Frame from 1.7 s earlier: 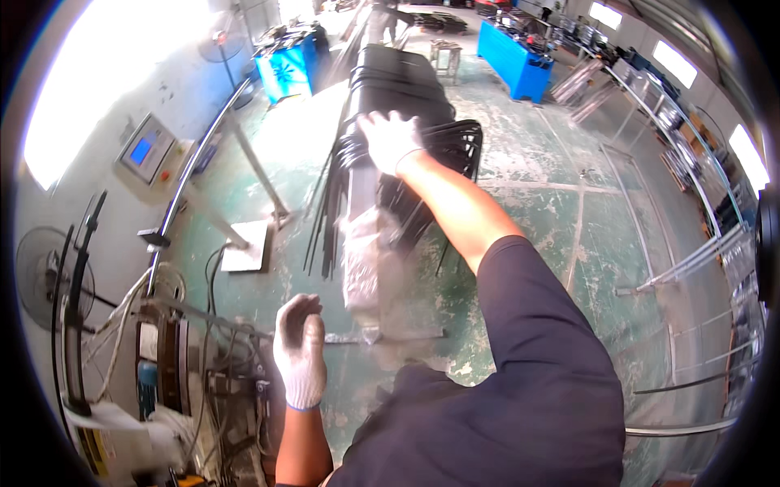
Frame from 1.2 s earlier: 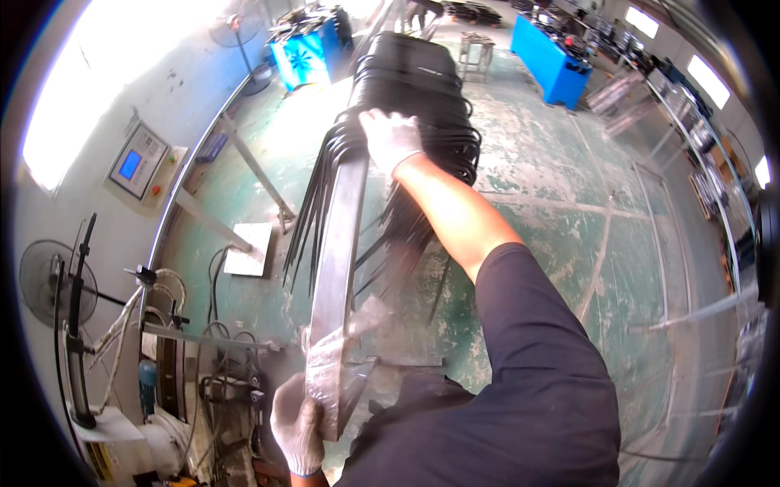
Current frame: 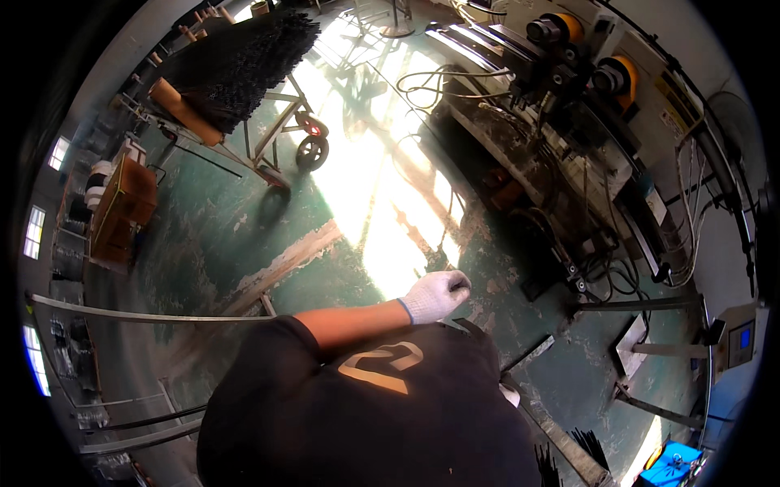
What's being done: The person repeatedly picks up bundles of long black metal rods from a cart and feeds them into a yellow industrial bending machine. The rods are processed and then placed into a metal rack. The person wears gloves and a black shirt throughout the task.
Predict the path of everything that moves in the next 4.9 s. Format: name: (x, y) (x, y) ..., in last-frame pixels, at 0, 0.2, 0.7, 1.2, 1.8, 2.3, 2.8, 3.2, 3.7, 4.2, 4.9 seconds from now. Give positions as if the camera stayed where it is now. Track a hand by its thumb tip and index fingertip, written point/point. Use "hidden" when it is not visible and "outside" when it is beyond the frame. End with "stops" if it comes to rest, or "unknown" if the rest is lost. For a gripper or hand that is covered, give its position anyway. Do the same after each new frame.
bundle of long black metal rods: hidden hidden hidden hidden hidden hidden hidden (248, 27) (261, 36) stops
left hand: (468, 293)/(465, 290) (441, 250)/(442, 247) (327, 107)/(327, 102) (252, 72)/(251, 69) (234, 65)/(233, 62) (230, 65)/(229, 62) (228, 66)/(229, 62) (227, 67)/(228, 61) (229, 62)/(233, 58) (282, 65)/(286, 62) (291, 50)/(300, 49)
right hand: (501, 384)/(502, 384) (523, 340)/(525, 339) (442, 162)/(446, 163) (284, 27)/(293, 20) (267, 31)/(274, 27) (263, 29)/(268, 28) (268, 27)/(281, 26) (295, 26)/(309, 24) (335, 37)/(351, 35) (321, 34)/(330, 42) (332, 46)/(347, 48)

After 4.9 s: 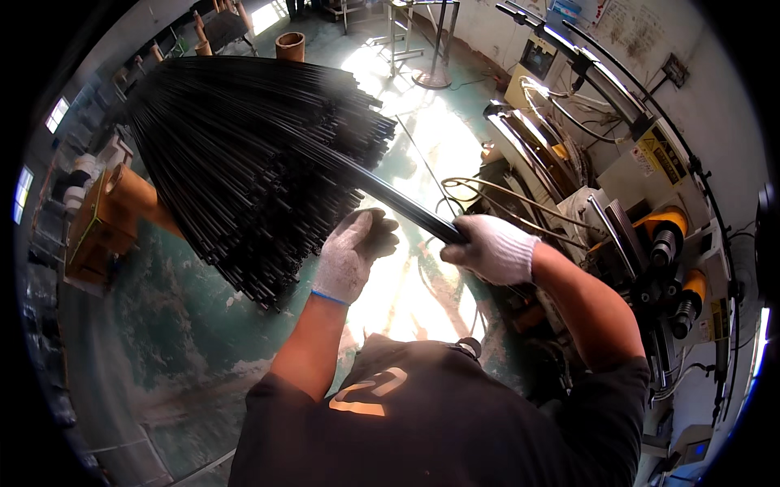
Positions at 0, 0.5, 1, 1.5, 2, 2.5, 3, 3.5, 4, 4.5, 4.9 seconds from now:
bundle of long black metal rods: (314, 151) (345, 210) (459, 264) (545, 308) (595, 275) (618, 283) (622, 287) (621, 285) (650, 279) (637, 245) (631, 158)
left hand: (363, 215)/(378, 214) (384, 201)/(396, 204) (534, 265)/(535, 258) (536, 178)/(545, 172) (556, 125)/(560, 131) (557, 132)/(560, 140) (573, 149)/(575, 156) (567, 153)/(568, 158) (566, 151)/(568, 155) (553, 138)/(561, 145) (472, 72)/(481, 75)
right hand: (451, 255)/(467, 253) (580, 405)/(587, 400) (584, 419)/(586, 403) (623, 406)/(625, 398) (647, 335)/(648, 329) (653, 309)/(654, 303) (652, 302)/(649, 312) (656, 306)/(649, 305) (610, 348)/(606, 348) (594, 338)/(590, 339) (552, 352)/(547, 349)

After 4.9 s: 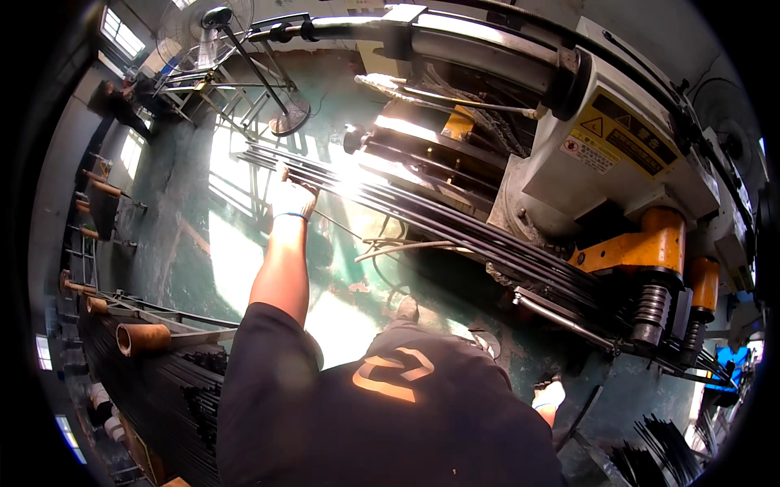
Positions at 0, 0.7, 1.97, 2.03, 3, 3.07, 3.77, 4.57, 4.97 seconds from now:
bundle of long black metal rods: (567, 273) (478, 224) (550, 224) (566, 248) (646, 324) stops
left hand: (279, 165)/(292, 159) (243, 143)/(255, 141) (244, 153)/(253, 141) (242, 152)/(252, 141) (383, 258)/(395, 258) (398, 260)/(410, 260) (429, 286)/(438, 286) (459, 282)/(467, 285) (428, 141)/(451, 136)
right hand: (556, 373)/(550, 372) (530, 372)/(526, 376) (516, 358)/(510, 362) (515, 357)/(509, 360) (538, 348)/(537, 346) (546, 344)/(545, 340) (522, 405)/(518, 407) (660, 484)/(655, 468) (695, 389)/(690, 383)

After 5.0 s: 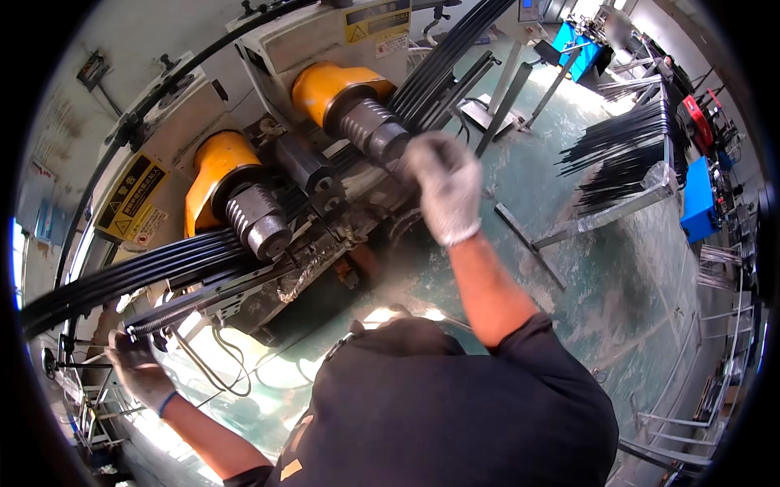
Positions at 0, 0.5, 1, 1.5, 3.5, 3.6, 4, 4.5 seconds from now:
bundle of long black metal rods: (319, 198) (329, 203) (327, 204) (327, 204) (327, 192) (328, 192) (353, 190) (645, 252)
left hand: (112, 348)/(118, 327) (61, 121)/(63, 97) (116, 75)/(113, 77) (106, 55)/(109, 66) (68, 149)/(79, 144) (69, 148)/(79, 146) (64, 168)/(72, 149) (391, 327)/(388, 311)
right hand: (416, 143)/(415, 146) outside outside outside unknown

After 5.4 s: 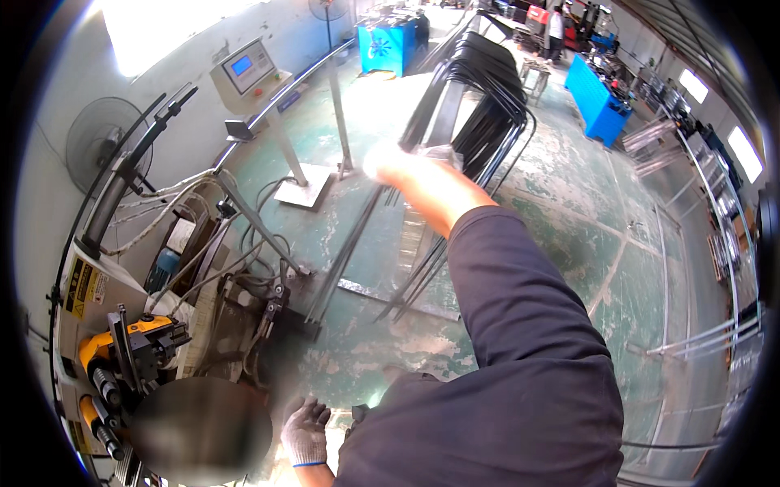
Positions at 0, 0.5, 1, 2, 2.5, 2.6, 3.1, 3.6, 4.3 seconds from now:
bundle of long black metal rods: (463, 83) (439, 76) hidden hidden hidden hidden hidden hidden hidden
left hand: (303, 408)/(300, 400) (323, 442)/(319, 443) outside outside outside outside outside stops
right hand: (381, 173)/(381, 174) (411, 145)/(408, 142) (261, 243)/(257, 235) unknown

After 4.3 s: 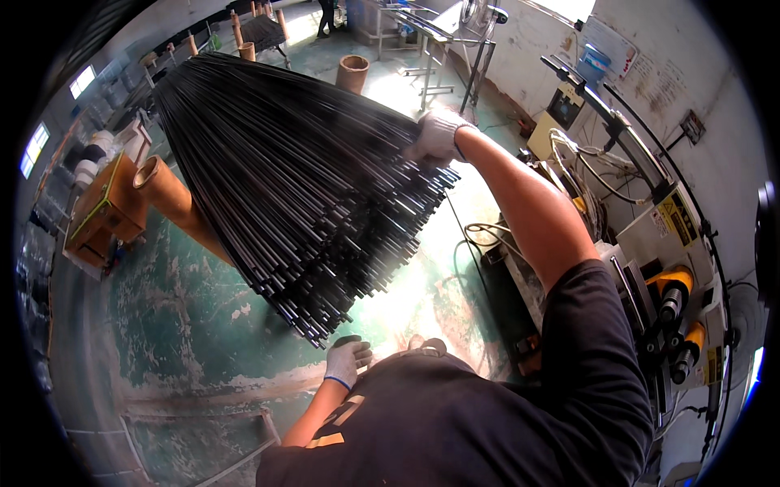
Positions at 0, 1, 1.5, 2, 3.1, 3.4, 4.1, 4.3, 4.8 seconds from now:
bundle of long black metal rods: (323, 107) (318, 117) (357, 185) (459, 295) (582, 346) (619, 363) (636, 345) (636, 347) (643, 341)
left hand: (359, 343)/(358, 338) (375, 337)/(376, 332) (438, 304)/(455, 301) (493, 299)/(501, 299) (645, 315)/(646, 310) (649, 321)/(651, 315) (616, 243)/(619, 245) (599, 219)/(601, 221) (597, 214)/(598, 218)
right hand: (410, 157)/(425, 151) (390, 170)/(418, 192) (531, 380)/(545, 366) (589, 451)/(597, 444) (593, 450)/(595, 455) (612, 452)/(617, 440) (651, 409)/(650, 406) (645, 402)/(648, 403) (659, 360)/(657, 357)

